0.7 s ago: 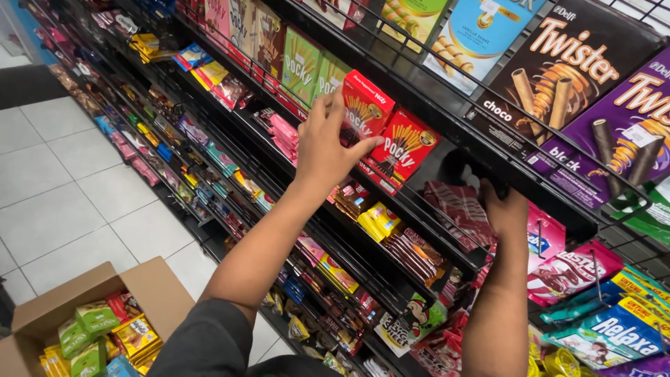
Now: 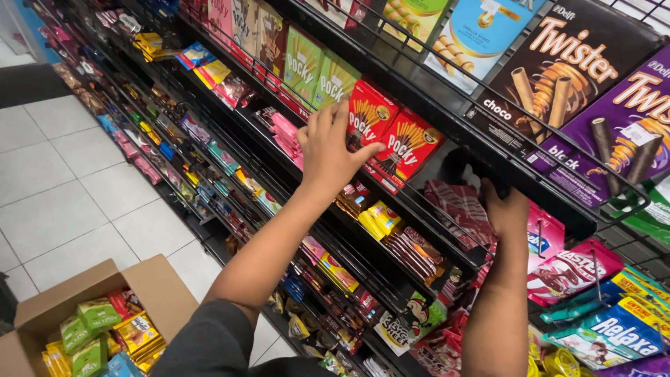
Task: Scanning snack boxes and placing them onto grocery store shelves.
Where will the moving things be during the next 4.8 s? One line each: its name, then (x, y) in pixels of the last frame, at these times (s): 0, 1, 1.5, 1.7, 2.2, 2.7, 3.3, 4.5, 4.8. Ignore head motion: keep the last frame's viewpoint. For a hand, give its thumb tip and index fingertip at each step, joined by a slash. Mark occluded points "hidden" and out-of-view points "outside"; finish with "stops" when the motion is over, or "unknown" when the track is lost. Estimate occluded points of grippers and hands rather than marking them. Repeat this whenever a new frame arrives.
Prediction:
red Pocky box: (365, 117) (369, 115) (375, 146) stops
light blue snack box: hidden outside outside outside outside outside (7, 300) (121, 272) (160, 311)
black barcode scanner: (473, 171) (472, 171) (477, 183) (483, 190) stops
left hand: (382, 148)/(344, 98) (375, 120)/(378, 94) (371, 153)/(374, 126) (353, 233)/(353, 221) outside outside outside/(67, 368) (212, 329)/(229, 312) (224, 302)/(258, 328)
right hand: (484, 181)/(491, 178) (479, 182)/(485, 178) (495, 193)/(508, 183) (495, 204)/(513, 186) (446, 336)/(436, 329) outside outside (204, 364)/(220, 338) (295, 352)/(298, 339)

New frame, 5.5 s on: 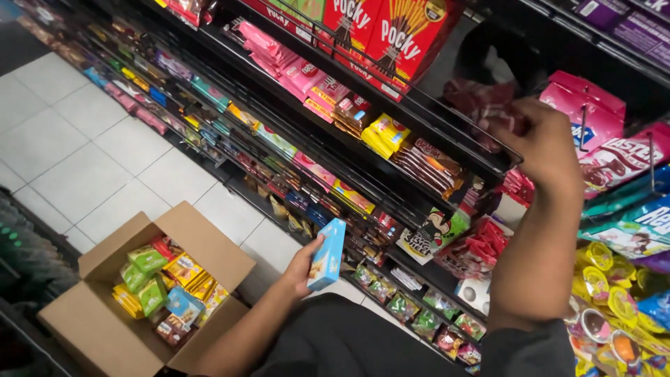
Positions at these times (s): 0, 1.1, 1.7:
light blue snack box: (327, 254) (338, 243) (342, 242)
red checkered cloth: (485, 108) (374, 274) (368, 297)
left hand: (321, 236)/(337, 243) (319, 221)/(334, 225) (347, 222)/(363, 235)
right hand: (489, 129)/(502, 109) (389, 280)/(387, 274) (397, 300)/(386, 274)

